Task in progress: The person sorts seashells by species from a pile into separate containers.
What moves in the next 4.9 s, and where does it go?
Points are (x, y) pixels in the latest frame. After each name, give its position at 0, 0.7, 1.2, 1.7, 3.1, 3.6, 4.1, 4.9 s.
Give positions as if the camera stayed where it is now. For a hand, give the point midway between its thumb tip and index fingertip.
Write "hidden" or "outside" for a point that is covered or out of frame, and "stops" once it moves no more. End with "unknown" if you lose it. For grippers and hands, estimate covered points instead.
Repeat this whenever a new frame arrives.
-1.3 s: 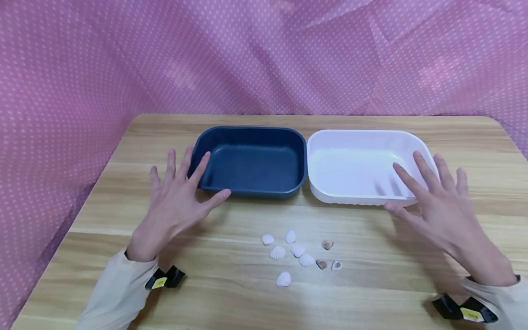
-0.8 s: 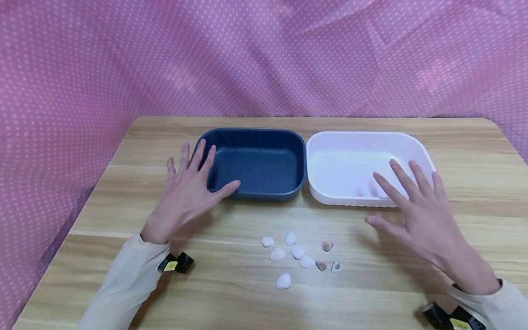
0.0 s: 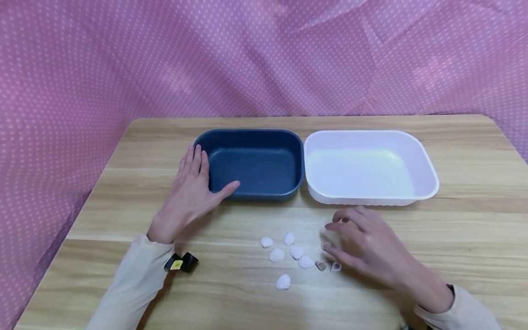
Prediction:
white seashell: (305, 262) (306, 262) (306, 267) (306, 266) (270, 189) (253, 176) (245, 167) (246, 173)
right hand: (321, 238) (303, 261) (299, 267) (299, 265) (267, 188) (250, 174) (243, 165) (245, 171)

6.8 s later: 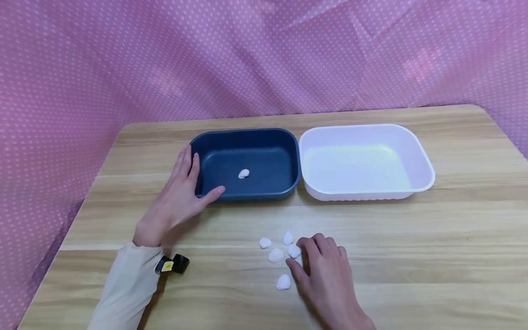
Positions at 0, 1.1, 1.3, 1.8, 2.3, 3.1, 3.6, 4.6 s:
white seashell: (294, 250) (294, 251) (293, 248) (294, 243) (291, 226) (270, 180) (256, 177) (259, 180)
right hand: (290, 253) (292, 252) (290, 250) (292, 245) (289, 226) (267, 182) (253, 177) (260, 179)

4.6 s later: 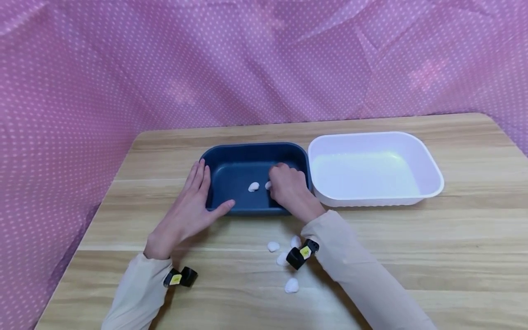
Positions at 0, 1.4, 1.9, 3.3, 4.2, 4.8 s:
white seashell: (295, 241) (295, 241) (295, 241) (296, 241) (294, 235) (288, 222)
right hand: (269, 184) (295, 207) (293, 235) (294, 242) (293, 235) (287, 222)

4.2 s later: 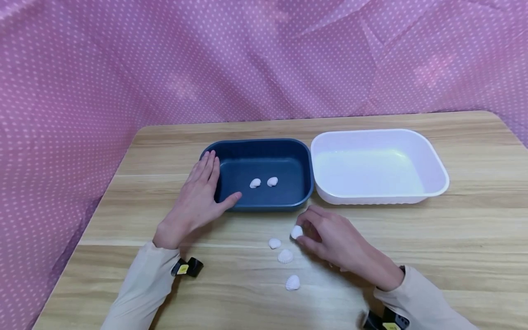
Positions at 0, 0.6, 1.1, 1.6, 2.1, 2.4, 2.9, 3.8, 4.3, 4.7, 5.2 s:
white seashell: (296, 232) (290, 218) (282, 204) (277, 200) (273, 196) (271, 191) (263, 187) (263, 188) (268, 191) stops
right hand: (294, 232) (289, 218) (280, 206) (275, 201) (271, 197) (268, 190) (261, 187) (260, 187) (261, 180) (271, 200) (280, 229)

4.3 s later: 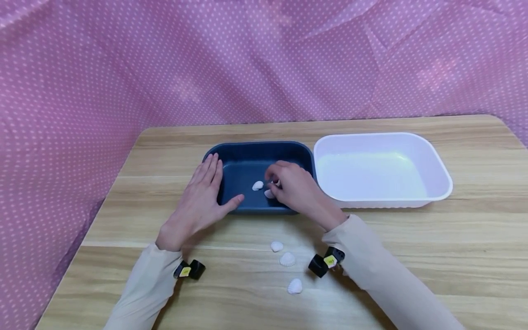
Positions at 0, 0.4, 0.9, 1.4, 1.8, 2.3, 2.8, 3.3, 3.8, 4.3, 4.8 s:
white seashell: (276, 247) (276, 247) (276, 247) (276, 247) (277, 248) (267, 254) (271, 258) (272, 252) (274, 255) (273, 254) (275, 243)
right hand: (264, 183) (273, 202) (283, 232) (272, 246) (275, 244) (265, 256) (267, 258) (270, 250) (271, 254) (271, 251) (275, 243)

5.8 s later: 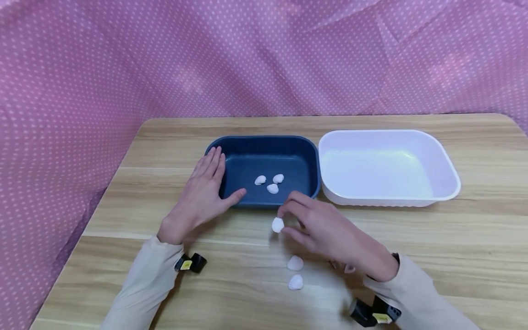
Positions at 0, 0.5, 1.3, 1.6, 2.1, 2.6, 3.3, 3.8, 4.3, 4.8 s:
white seashell: (277, 225) (279, 194) (271, 172) (271, 174) stops
right hand: (277, 224) (278, 195) (270, 173) (271, 174) (269, 176) (267, 172) (291, 194) (292, 261) (291, 268) (293, 266)

